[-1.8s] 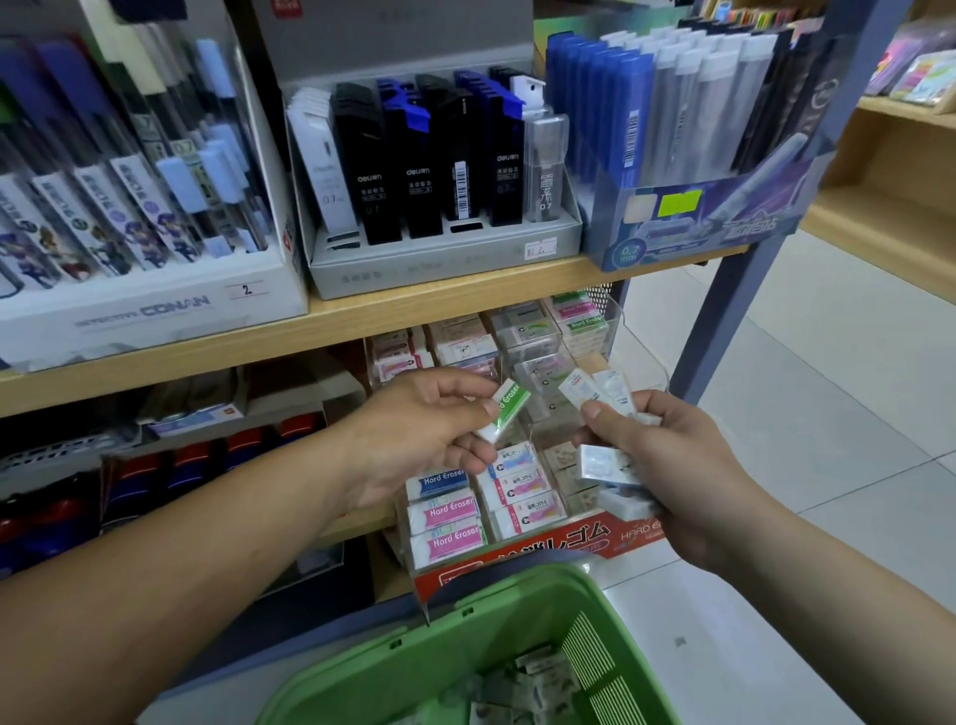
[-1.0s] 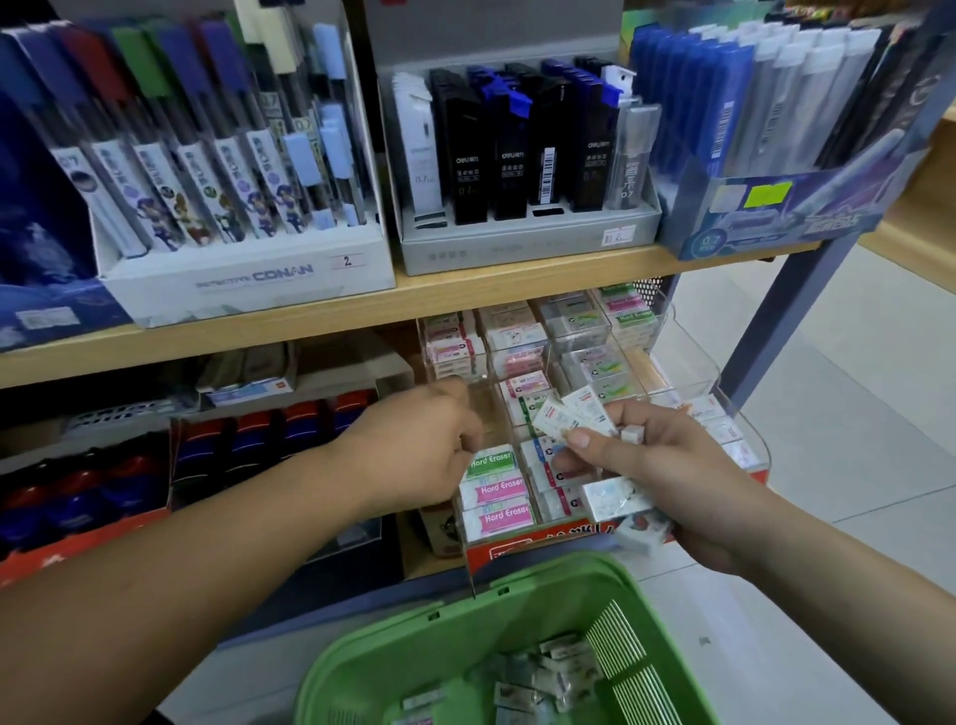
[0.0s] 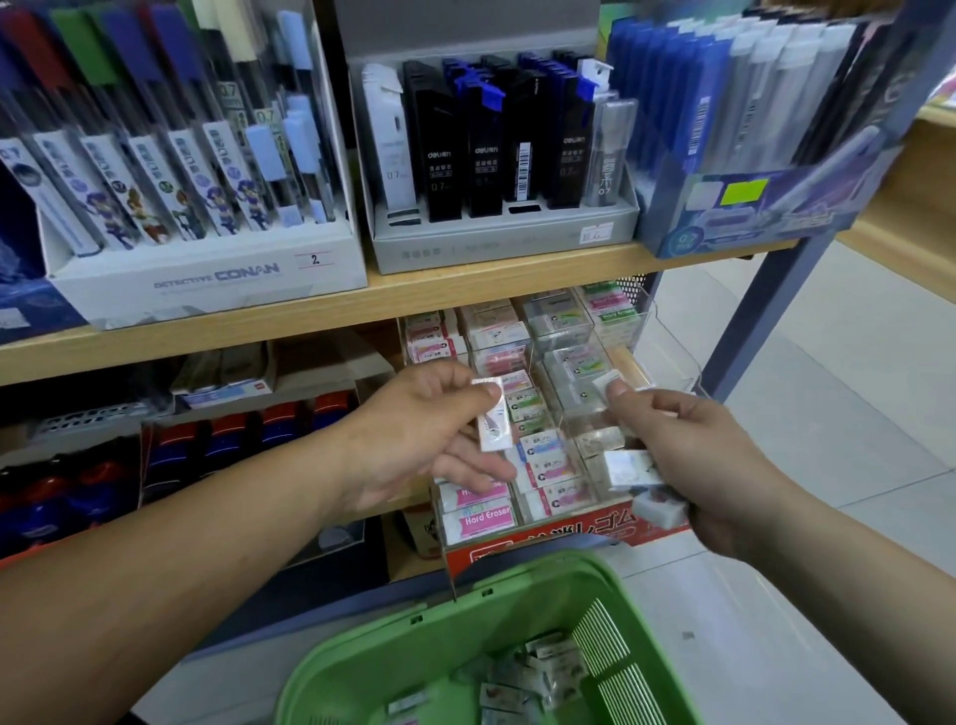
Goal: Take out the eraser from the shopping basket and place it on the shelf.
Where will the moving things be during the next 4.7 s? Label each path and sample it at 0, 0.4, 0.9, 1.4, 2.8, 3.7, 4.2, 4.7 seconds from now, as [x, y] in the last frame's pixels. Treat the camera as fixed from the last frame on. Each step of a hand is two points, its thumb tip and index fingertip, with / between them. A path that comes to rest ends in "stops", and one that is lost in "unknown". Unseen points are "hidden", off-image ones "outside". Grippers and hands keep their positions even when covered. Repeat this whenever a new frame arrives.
white picture eraser: [491, 414] [627, 407] [642, 372] hidden [658, 367] hidden hidden hidden
white picture eraser: [612, 389] [778, 393] [750, 378] [739, 369] [626, 320] [637, 358] hidden hidden
handful of white erasers: [639, 478] [767, 478] [739, 459] [730, 455] [717, 430] [731, 427] [709, 411] [652, 407]
left hand: [500, 398]/[500, 405] [610, 414]/[606, 399] [640, 359]/[636, 358] [701, 336]/[697, 348] [624, 315]/[647, 290] [638, 359]/[606, 366] [671, 380]/[673, 388] [593, 418]/[592, 404]
right hand: [603, 383]/[598, 421] [764, 375]/[760, 426] [748, 373]/[729, 419] [727, 365]/[711, 403] [690, 393]/[689, 392] [709, 392]/[709, 386] [702, 415]/[680, 370] [622, 424]/[626, 392]

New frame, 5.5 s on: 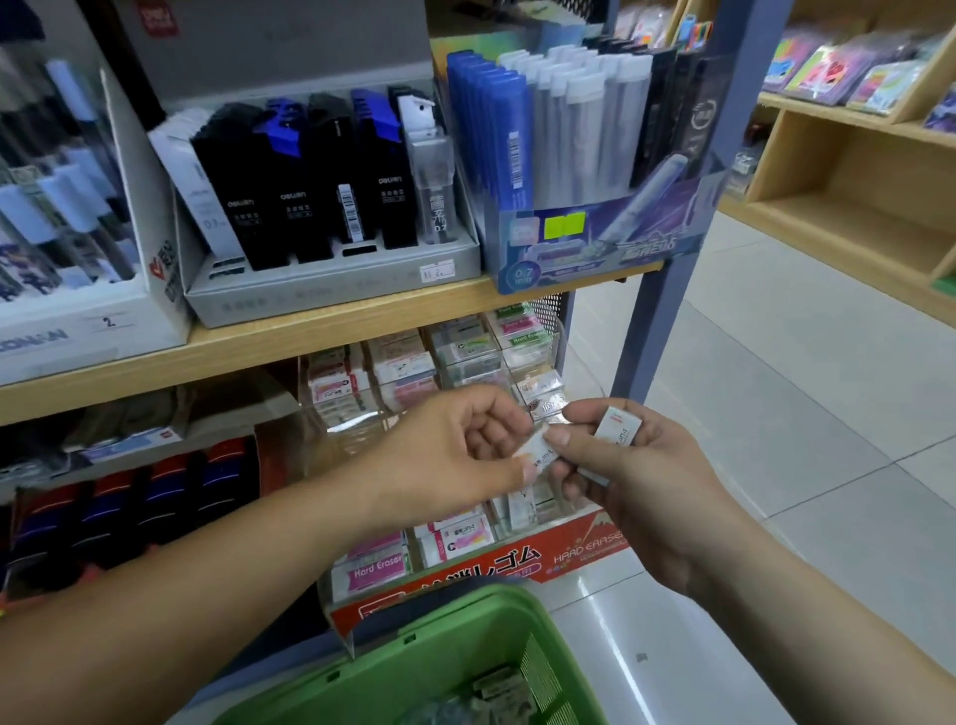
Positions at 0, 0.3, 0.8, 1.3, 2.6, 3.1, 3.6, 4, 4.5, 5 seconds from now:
handful of white erasers: [609, 437] [624, 435] [609, 415] [557, 387] hidden hidden hidden hidden hidden hidden
left hand: [533, 471]/[530, 438] [535, 377]/[530, 363] [561, 407]/[554, 402] [557, 386]/[549, 367] [411, 496]/[420, 497] [376, 612]/[383, 618] outside outside outside outside
right hand: [553, 441]/[560, 425] [622, 401]/[592, 399] [630, 393]/[625, 392] [616, 371]/[617, 372] [525, 505]/[485, 467] [455, 639]/[502, 622] outside/[460, 712] outside/[464, 694] outside outside

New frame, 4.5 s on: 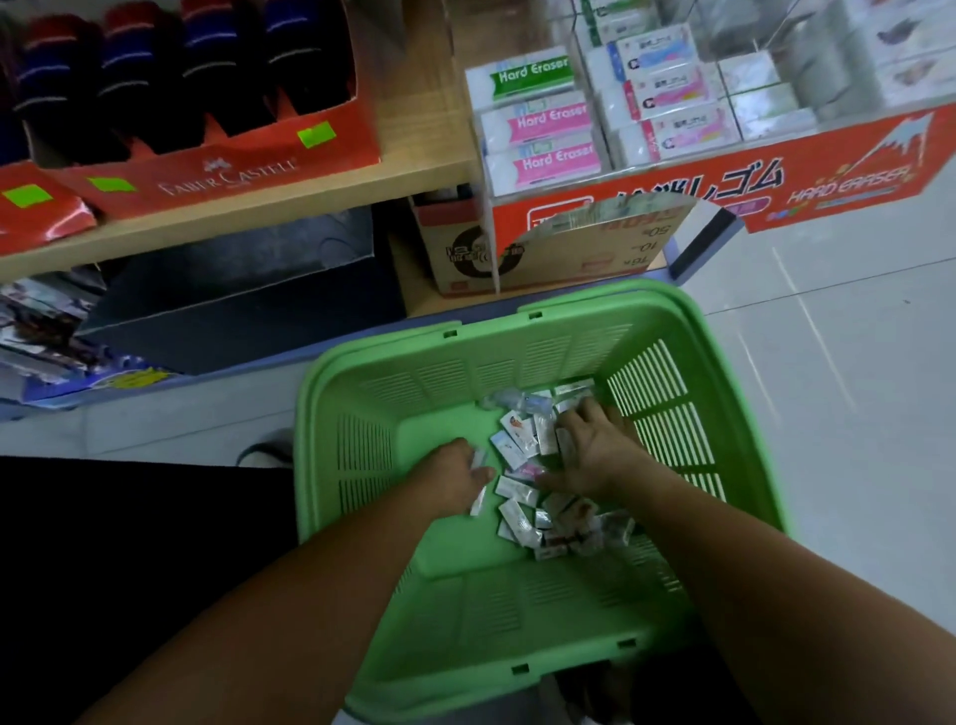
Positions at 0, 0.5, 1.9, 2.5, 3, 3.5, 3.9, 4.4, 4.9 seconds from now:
handful of assorted erasers: [565, 441] [580, 532] [628, 499] hidden hidden outside outside hidden outside
pale green-print eraser: hidden hidden [521, 406] [592, 199] [692, 41] outside [836, 17] hidden hidden
pale green-print eraser: hidden hidden [495, 453] [507, 297] [594, 88] [695, 31] outside outside outside
blue-label Hard Eraser: [476, 463] [502, 503] [477, 373] [499, 109] outside outside outside outside outside
pink-label Hard Eraser: [478, 499] hidden [472, 407] [424, 269] [539, 104] [638, 20] outside outside hidden
white eraser with pink edge: hidden hidden [570, 386] [736, 136] [827, 29] outside outside outside outside
left hand: [491, 468]/[474, 466] [544, 541]/[511, 495] [522, 428]/[517, 401] [573, 256]/[619, 170] [708, 46]/[684, 48] outside [799, 24]/[827, 20] outside outside
right hand: [525, 479]/[553, 418] [545, 501]/[565, 492] [617, 448]/[533, 400] [617, 241]/[596, 197] [705, 95]/[667, 91] outside outside outside outside

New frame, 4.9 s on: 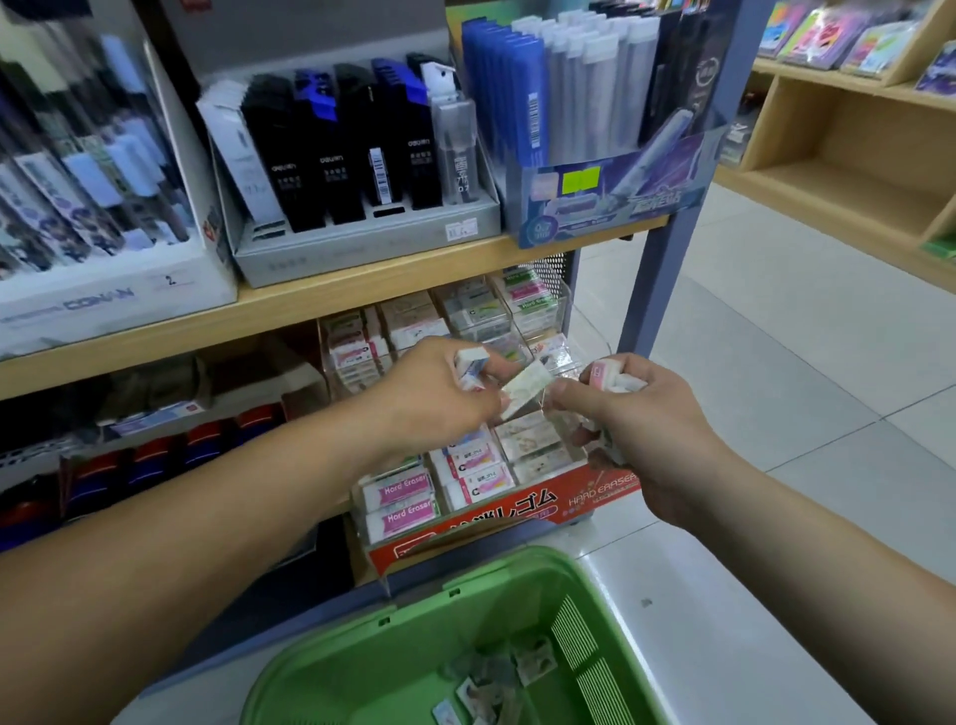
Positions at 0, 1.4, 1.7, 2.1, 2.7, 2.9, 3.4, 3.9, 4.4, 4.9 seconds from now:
handful of assorted erasers: [608, 389] [578, 400] [530, 420] [493, 438] [473, 460] [478, 455] [475, 464] [481, 467] [476, 464] [475, 452]
pale green-print eraser: [524, 387] [517, 429] hidden hidden hidden hidden hidden hidden hidden hidden
blue-label Hard Eraser: [471, 366] [511, 397] [398, 429] [397, 485] [408, 510] stops
pink-label Hard Eraser: hidden [448, 392] [341, 417] [338, 469] [357, 504] [348, 476] [378, 435] [403, 480] stops
white eraser with pink edge: [600, 377] [567, 376] [511, 399] [475, 419] [454, 450] [458, 444] [453, 444] [459, 450] [423, 448] [390, 428]
left hand: [507, 396]/[518, 379] [491, 425]/[506, 395] [387, 440]/[385, 423] [379, 490]/[377, 479] [396, 543]/[388, 506] [379, 511]/[388, 469] [361, 441]/[397, 416] [387, 476]/[400, 457] [409, 449]/[426, 429] [364, 444]/[403, 406]
right hand: [548, 385]/[574, 381] [524, 388]/[527, 393] [473, 405]/[485, 411] [440, 430]/[453, 431] [423, 481]/[437, 469] [426, 475]/[441, 464] [424, 468]/[424, 461] [459, 473]/[433, 464] [424, 458]/[415, 431] [459, 469]/[431, 424]

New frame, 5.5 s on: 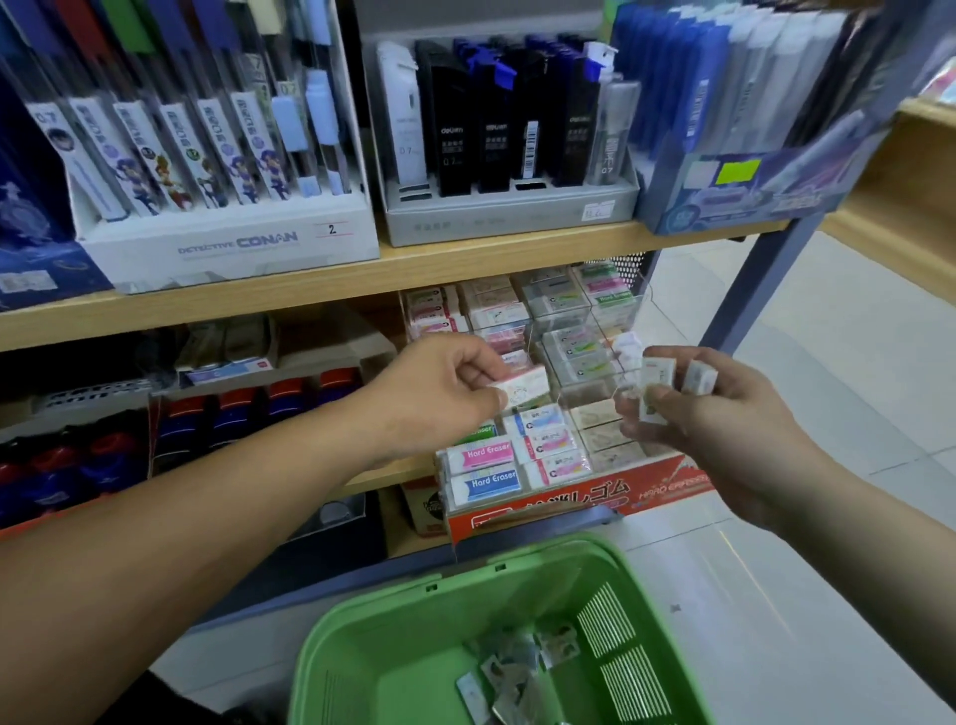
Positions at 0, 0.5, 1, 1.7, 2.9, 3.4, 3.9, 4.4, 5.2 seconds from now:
handful of assorted erasers: [672, 386] [701, 396] [714, 403] [743, 365] [634, 340] [637, 356] hidden hidden hidden
white eraser with pink edge: [521, 389] [617, 411] [619, 428] [622, 451] stops
left hand: [505, 400]/[512, 382] [609, 430]/[614, 435] [659, 388]/[666, 361] [635, 336]/[635, 327] [620, 329]/[621, 333] [630, 339]/[636, 336] [635, 456]/[627, 443] outside outside/[493, 632]
right hand: [652, 394]/[641, 368] [673, 401]/[676, 383] [661, 395]/[663, 391] [723, 347]/[710, 345] [706, 338]/[707, 326] [704, 345]/[703, 333] [643, 493]/[632, 479] outside outside/[526, 662]

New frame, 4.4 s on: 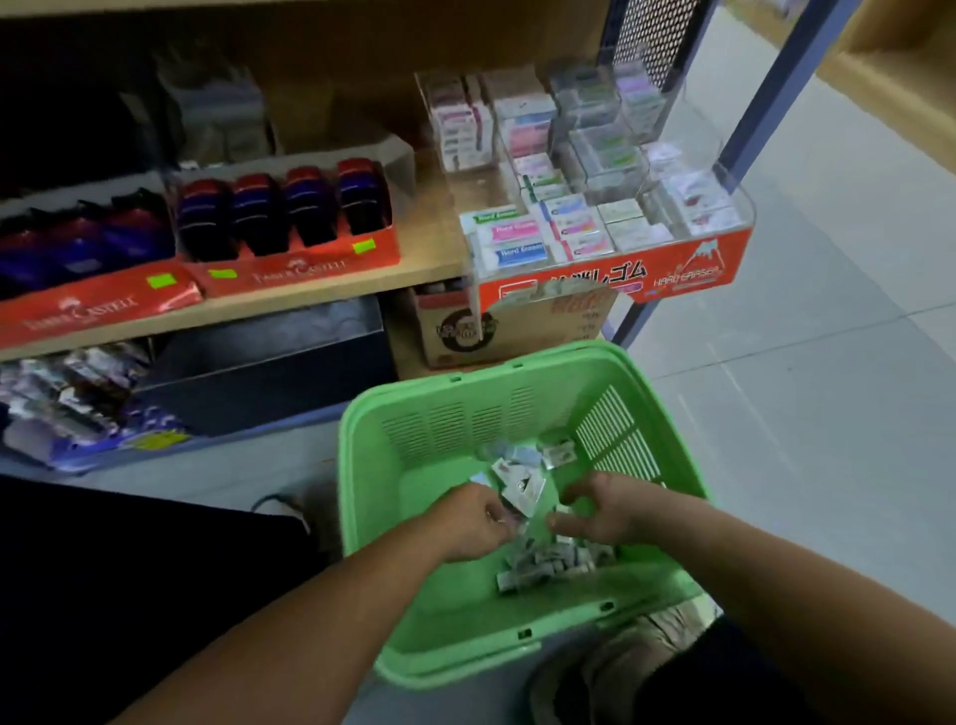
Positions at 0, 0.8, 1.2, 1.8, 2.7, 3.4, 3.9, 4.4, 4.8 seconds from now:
handful of wrapped erasers: [518, 486] [504, 484] [513, 528] [505, 551] [506, 560] [507, 464] [540, 329] [581, 210] [631, 196]
left hand: [514, 535]/[503, 527] [508, 517]/[501, 439] [504, 564]/[499, 504] [494, 597]/[479, 534] [511, 596]/[493, 569] [518, 470]/[517, 466] [544, 330]/[545, 314] [590, 223]/[552, 174] [607, 195]/[600, 161]
right hand: [541, 521]/[562, 497] [502, 513]/[528, 466] [518, 565]/[535, 514] [521, 601]/[531, 537] [517, 567]/[517, 546] [492, 414]/[478, 454] [518, 270]/[494, 306] [575, 182]/[548, 202] [629, 151]/[602, 167]

